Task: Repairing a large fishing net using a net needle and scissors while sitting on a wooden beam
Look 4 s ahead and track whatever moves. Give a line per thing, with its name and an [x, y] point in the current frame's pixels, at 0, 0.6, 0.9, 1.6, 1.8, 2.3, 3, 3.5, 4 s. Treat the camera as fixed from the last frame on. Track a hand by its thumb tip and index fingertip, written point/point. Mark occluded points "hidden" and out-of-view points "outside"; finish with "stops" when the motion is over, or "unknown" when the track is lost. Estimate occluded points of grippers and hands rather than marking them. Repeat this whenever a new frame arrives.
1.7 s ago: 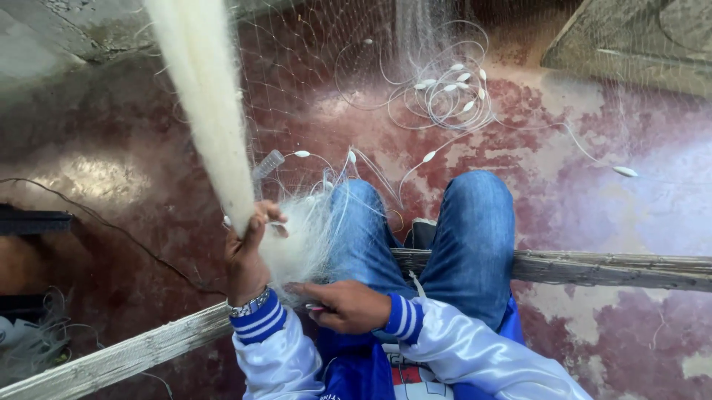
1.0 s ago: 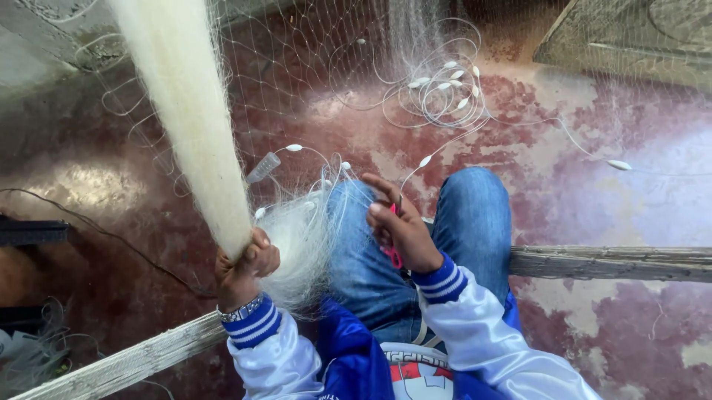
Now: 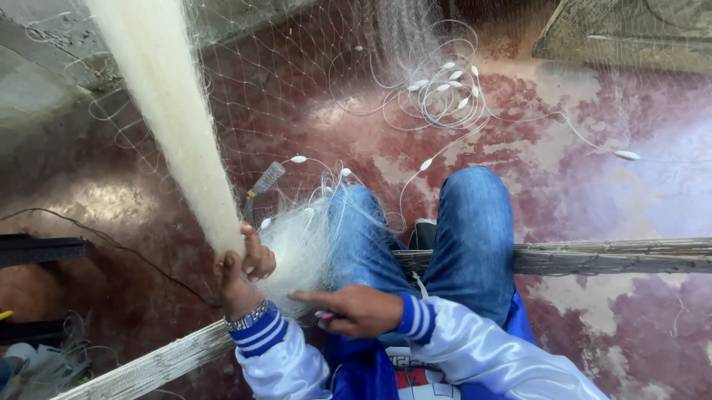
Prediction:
white nylon fishing net with floats: [208, 189] [211, 194] [219, 190] [210, 193] [215, 191] [214, 188] [226, 197] [232, 205] [231, 202]
pink-handled scissors: [325, 319] [336, 281] [320, 329] [375, 225] [326, 301] [331, 310] [320, 312] [358, 270] [331, 298]
left hand: [236, 255]/[255, 231] [250, 248]/[265, 253] [253, 242]/[270, 242] [253, 255]/[263, 251] [256, 243]/[265, 243] [253, 244]/[261, 240] [256, 246]/[269, 245] [264, 259]/[271, 245] [263, 250]/[278, 251]
right hand: [325, 321]/[293, 292] [330, 287]/[312, 248] [325, 337]/[293, 300] [358, 234]/[354, 197] [325, 305]/[301, 270] [339, 314]/[303, 288] [318, 315]/[295, 274] [345, 274]/[326, 244] [326, 303]/[304, 263]

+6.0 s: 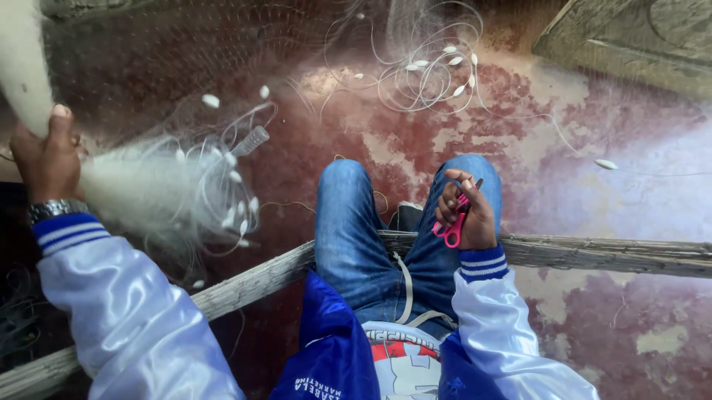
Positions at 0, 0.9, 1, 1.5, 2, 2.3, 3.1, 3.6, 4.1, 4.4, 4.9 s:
white nylon fishing net with floats: [39, 122] [138, 154] [140, 141] [122, 153] [137, 166] [171, 143] [215, 145] [168, 137] [220, 141] [276, 144] [180, 182]
pink-handled scissors: [456, 218] [374, 236] [365, 238] [319, 249] [271, 243] [269, 275] [313, 188] [423, 200] [357, 247] [310, 279] [352, 188]
left hand: [63, 108]/[66, 119] [168, 210]/[192, 209] [176, 181]/[192, 184] [148, 212]/[178, 197] [163, 227]/[190, 225] [199, 189]/[218, 196] [238, 209]/[255, 208] [189, 179]/[209, 185] [250, 185]/[254, 176] [308, 199]/[306, 188] [214, 243]/[229, 230]
right hand: [464, 183]/[449, 176] [284, 208]/[274, 174] [276, 254]/[258, 221] [309, 255]/[285, 233] [269, 246]/[246, 206] [270, 283]/[244, 236] [309, 194]/[288, 172] [409, 200]/[404, 175] [360, 238]/[351, 198] [305, 285]/[288, 244] [334, 178]/[340, 141]

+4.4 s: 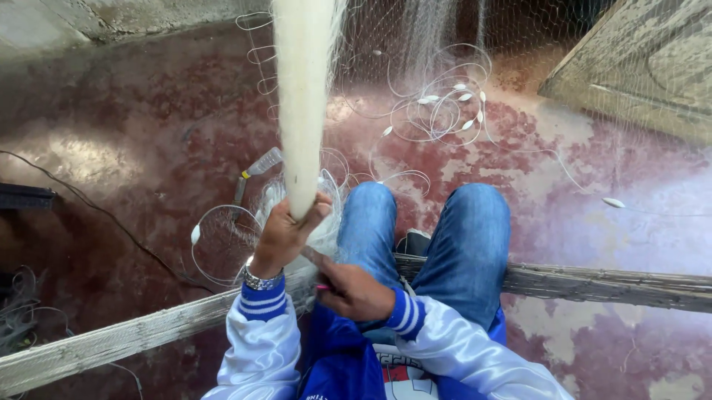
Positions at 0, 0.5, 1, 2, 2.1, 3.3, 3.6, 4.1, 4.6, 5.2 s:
white nylon fishing net with floats: [301, 158] [214, 186] [269, 165] [256, 177] [213, 184] [219, 186] [228, 180] [245, 177] [242, 185] [217, 177]
pink-handled scissors: [323, 288] [367, 204] [299, 309] [308, 316] [332, 285] [367, 217] [299, 307] [305, 313] [311, 311] [303, 288]
left hand: [327, 210]/[325, 200] [239, 244]/[252, 233] [282, 212]/[294, 204] [271, 225]/[280, 223] [239, 233]/[250, 229] [234, 234]/[245, 225] [244, 226]/[257, 226] [259, 220]/[269, 220] [264, 223]/[270, 220] [244, 223]/[252, 221]
right hand: [317, 293]/[304, 251] [350, 193]/[358, 160] [300, 320]/[275, 277] [308, 323]/[282, 289] [328, 286]/[306, 266] [345, 211]/[346, 172] [297, 313]/[272, 274] [305, 323]/[283, 285] [311, 322]/[286, 283] [304, 295]/[287, 252]

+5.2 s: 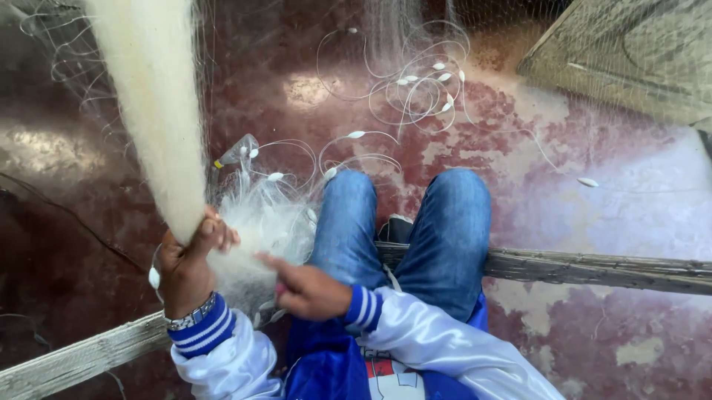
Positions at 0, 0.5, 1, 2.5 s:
white nylon fishing net with floats: [175, 178] [158, 176] [136, 201] [163, 184]
pink-handled scissors: [280, 289] [298, 298] [367, 234] [300, 225]
left hand: [210, 227]/[219, 223] [192, 222]/[203, 223] [179, 244]/[185, 235] [206, 249]/[215, 246]
right hand: [282, 296]/[261, 253] [295, 305]/[261, 267] [345, 225]/[334, 194] [292, 236]/[281, 193]

